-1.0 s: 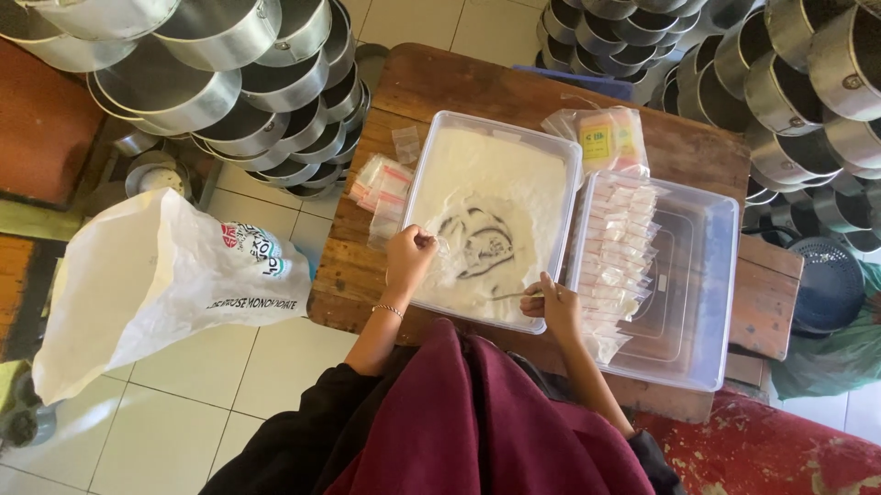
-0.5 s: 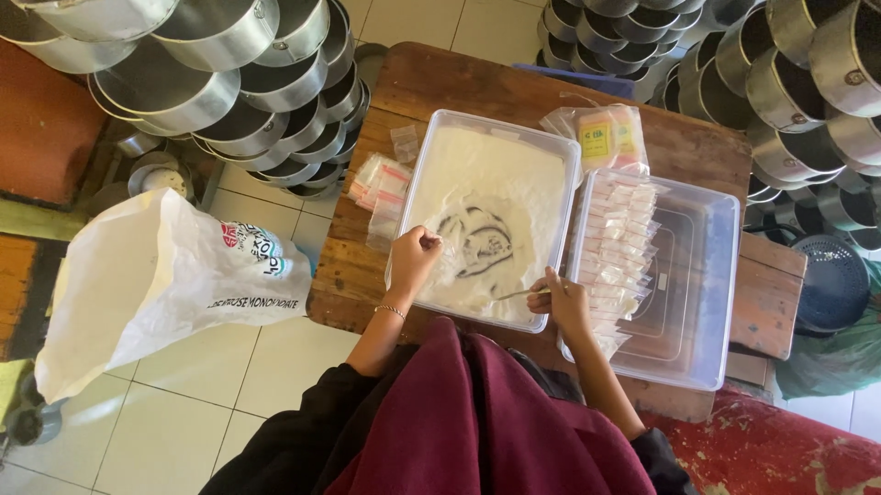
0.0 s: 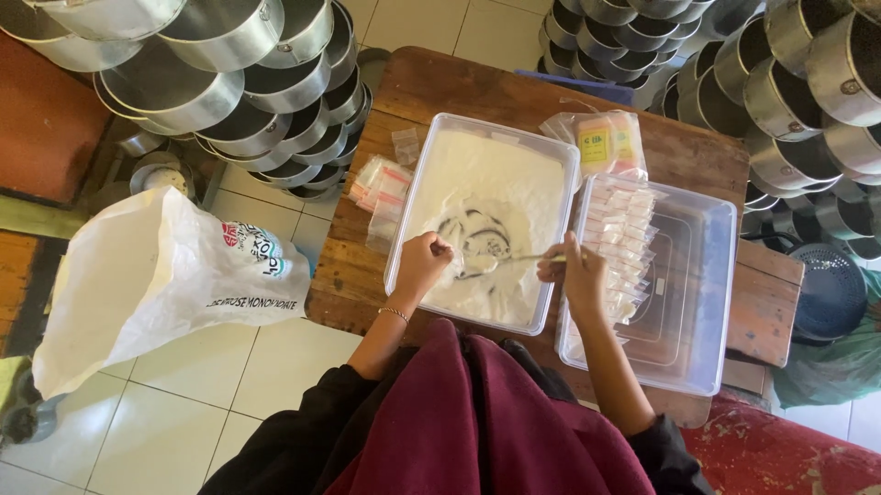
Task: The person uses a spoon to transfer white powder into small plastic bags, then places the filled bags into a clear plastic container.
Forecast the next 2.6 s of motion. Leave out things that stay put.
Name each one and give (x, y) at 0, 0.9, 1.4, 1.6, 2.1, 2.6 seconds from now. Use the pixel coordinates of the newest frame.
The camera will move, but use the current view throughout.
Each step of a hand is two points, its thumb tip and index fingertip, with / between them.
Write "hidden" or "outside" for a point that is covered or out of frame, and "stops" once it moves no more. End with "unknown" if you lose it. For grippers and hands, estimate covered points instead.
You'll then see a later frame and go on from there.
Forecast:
metal spoon: (518, 258) (482, 243) (470, 242) (469, 242) (507, 282) (491, 277)
small clear plastic bag: (449, 257) (462, 260) (466, 254) (466, 253) (451, 245) (461, 263)
left hand: (452, 254)/(446, 254) (461, 258)/(458, 259) (472, 254)/(465, 255) (470, 253)/(464, 253) (453, 245)/(447, 241) (462, 251)/(451, 255)
right hand: (575, 233)/(552, 255) (491, 227)/(497, 245) (466, 232)/(487, 246) (468, 229)/(486, 239) (520, 290)/(515, 295) (473, 280)/(482, 265)

